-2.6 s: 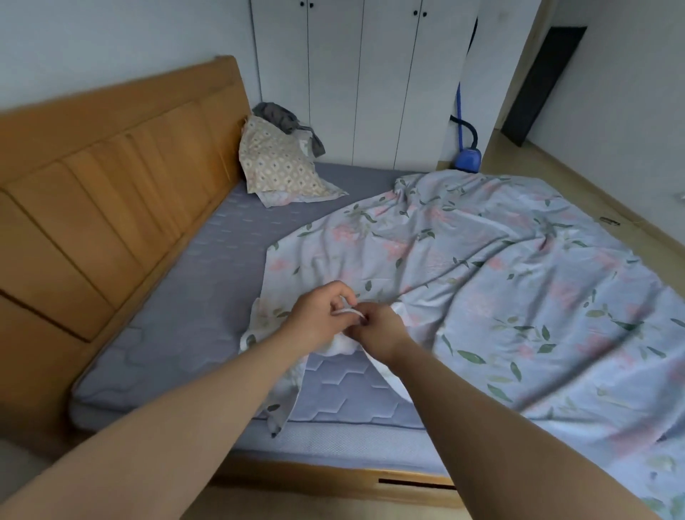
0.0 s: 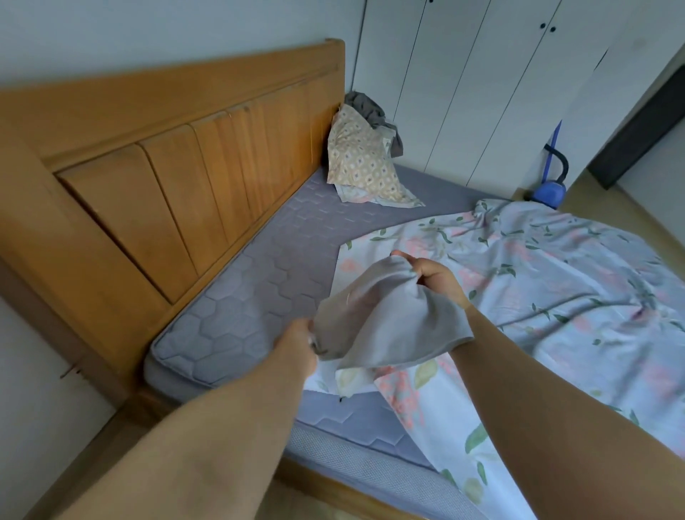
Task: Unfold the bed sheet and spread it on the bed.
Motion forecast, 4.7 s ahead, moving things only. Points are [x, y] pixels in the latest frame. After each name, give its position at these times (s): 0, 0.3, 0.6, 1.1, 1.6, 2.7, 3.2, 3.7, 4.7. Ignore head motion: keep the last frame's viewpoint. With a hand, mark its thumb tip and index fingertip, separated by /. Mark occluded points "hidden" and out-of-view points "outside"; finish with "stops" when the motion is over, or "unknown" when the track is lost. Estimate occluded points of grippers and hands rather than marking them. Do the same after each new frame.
floral bed sheet: [524, 300] [476, 301] [414, 293] [298, 374] [318, 361] [323, 340] [277, 307] [248, 298] [270, 308]
left hand: [317, 340]/[324, 328] [281, 250]/[282, 251] [250, 275]/[245, 272] [181, 301]/[171, 315] [131, 327]/[111, 333] [181, 280]/[181, 284] [149, 275]/[149, 280] [130, 271]/[136, 278] [164, 296]/[161, 299]
right hand: [398, 282]/[395, 268] [348, 341]/[339, 344] [314, 264]/[289, 231] [216, 297]/[228, 289] [271, 319]/[278, 312] [281, 290]/[284, 283] [251, 196]/[250, 199] [216, 198]/[218, 201] [233, 235]/[235, 239]

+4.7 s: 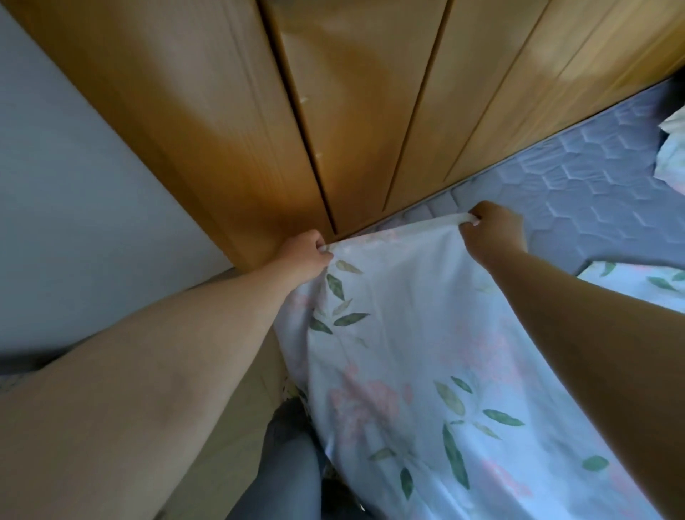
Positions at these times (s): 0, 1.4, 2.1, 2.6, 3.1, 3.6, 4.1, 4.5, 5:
floral bed sheet: [449, 386] [661, 424] [661, 424] [661, 424] [661, 424] [661, 424] [661, 424] outside outside
left hand: [329, 249]/[324, 251] [435, 499]/[423, 489] outside outside outside outside outside outside outside
right hand: [473, 218]/[469, 216] outside/[543, 503] outside outside unknown

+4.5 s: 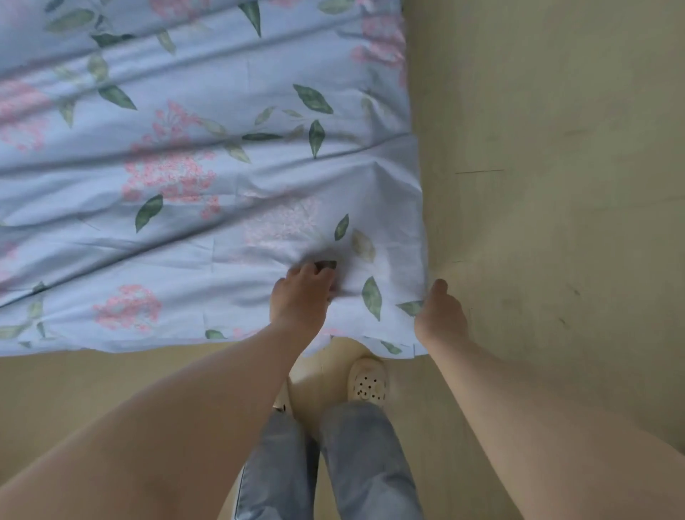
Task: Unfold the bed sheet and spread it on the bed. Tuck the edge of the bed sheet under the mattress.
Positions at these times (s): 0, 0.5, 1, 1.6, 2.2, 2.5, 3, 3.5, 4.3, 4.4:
floral bed sheet: [203, 161] [199, 169] [193, 160] outside stops
left hand: [324, 290]/[324, 275] [365, 283]/[356, 270] [354, 267]/[361, 266] [291, 11]/[301, 41] outside unknown
right hand: [435, 309]/[440, 287] [439, 301]/[436, 297] [454, 284]/[463, 272] [415, 38]/[408, 58] outside unknown

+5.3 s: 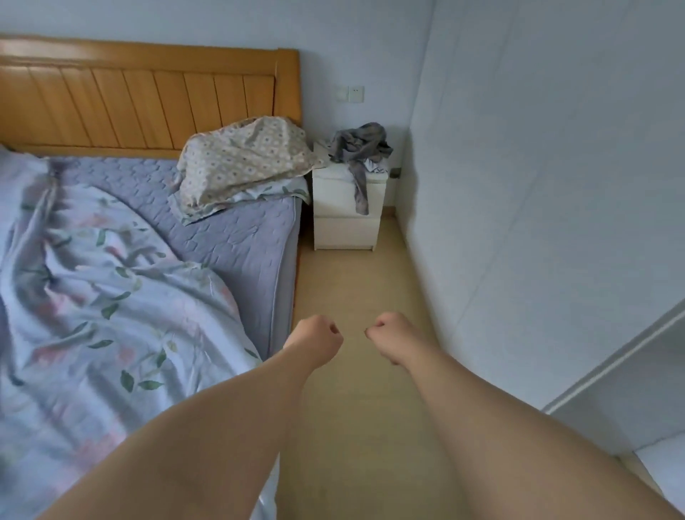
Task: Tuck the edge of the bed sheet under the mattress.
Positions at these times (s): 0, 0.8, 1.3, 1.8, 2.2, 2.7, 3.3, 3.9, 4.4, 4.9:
floral bed sheet: [91, 316] [91, 316] [91, 316] [91, 316] [91, 316] [53, 273] [56, 240] [143, 132] [237, 93] [263, 104]
left hand: [330, 330]/[334, 338] [247, 237]/[252, 243] [216, 222]/[220, 226] [206, 244]/[204, 250] [202, 274]/[190, 281] [127, 295]/[100, 300] [135, 276]/[135, 276] [166, 178]/[164, 182] [223, 137]/[228, 131] [256, 155]/[247, 157]
right hand: [370, 329]/[373, 336] [287, 222]/[290, 219] [246, 212]/[248, 212] [233, 236]/[234, 236] [216, 257]/[217, 257] [178, 285]/[180, 289] [154, 270]/[161, 279] [162, 179]/[159, 186] [204, 136]/[211, 150] [239, 139]/[235, 145]

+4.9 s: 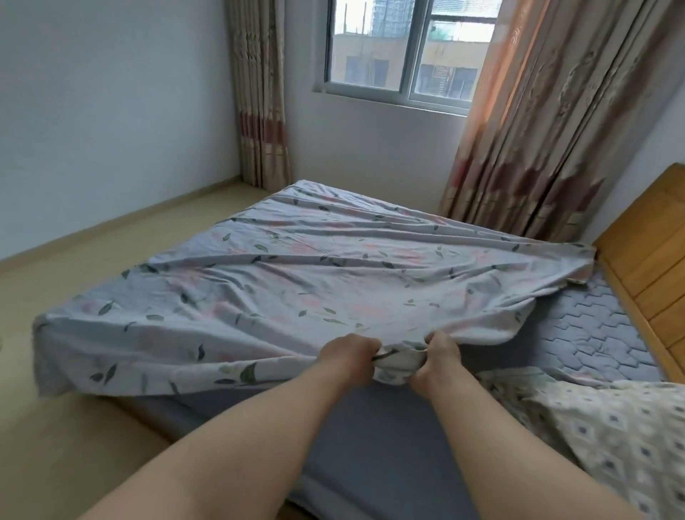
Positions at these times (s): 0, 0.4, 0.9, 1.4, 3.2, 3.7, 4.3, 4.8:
floral bed sheet: [310, 279] [336, 302] [369, 323] [381, 350] [389, 326] [404, 354] [386, 347] [393, 331]
left hand: [367, 357]/[373, 346] [347, 401]/[348, 405] [321, 469]/[318, 451] outside/[420, 474] [437, 457]/[422, 450] outside outside/[576, 481] [676, 496]/outside
right hand: [416, 335]/[407, 333] [460, 366]/[481, 355] [554, 377]/[535, 355] [503, 463]/[494, 449] unknown

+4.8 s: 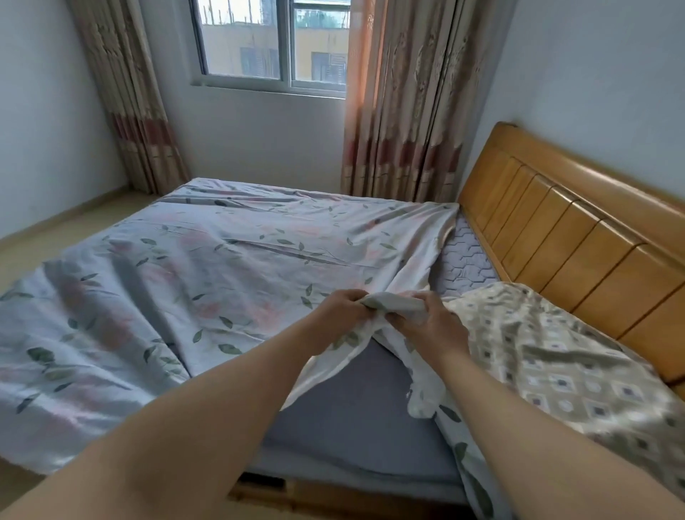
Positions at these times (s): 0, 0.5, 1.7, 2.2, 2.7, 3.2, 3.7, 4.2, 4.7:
floral bed sheet: [225, 273] [232, 281] [332, 276] [447, 270] [474, 287] [467, 294] [366, 289] stops
left hand: [378, 316]/[384, 310] [421, 331]/[430, 362] [533, 334]/[539, 341] outside/[673, 340] outside [668, 411]/[670, 414] [600, 382]/[597, 389] [533, 342]/[536, 350] [565, 350]/[589, 342]
right hand: [393, 311]/[407, 298] [540, 309]/[544, 307] [553, 307]/[538, 306] outside outside outside outside [626, 402]/[629, 414] [653, 384]/[663, 390]

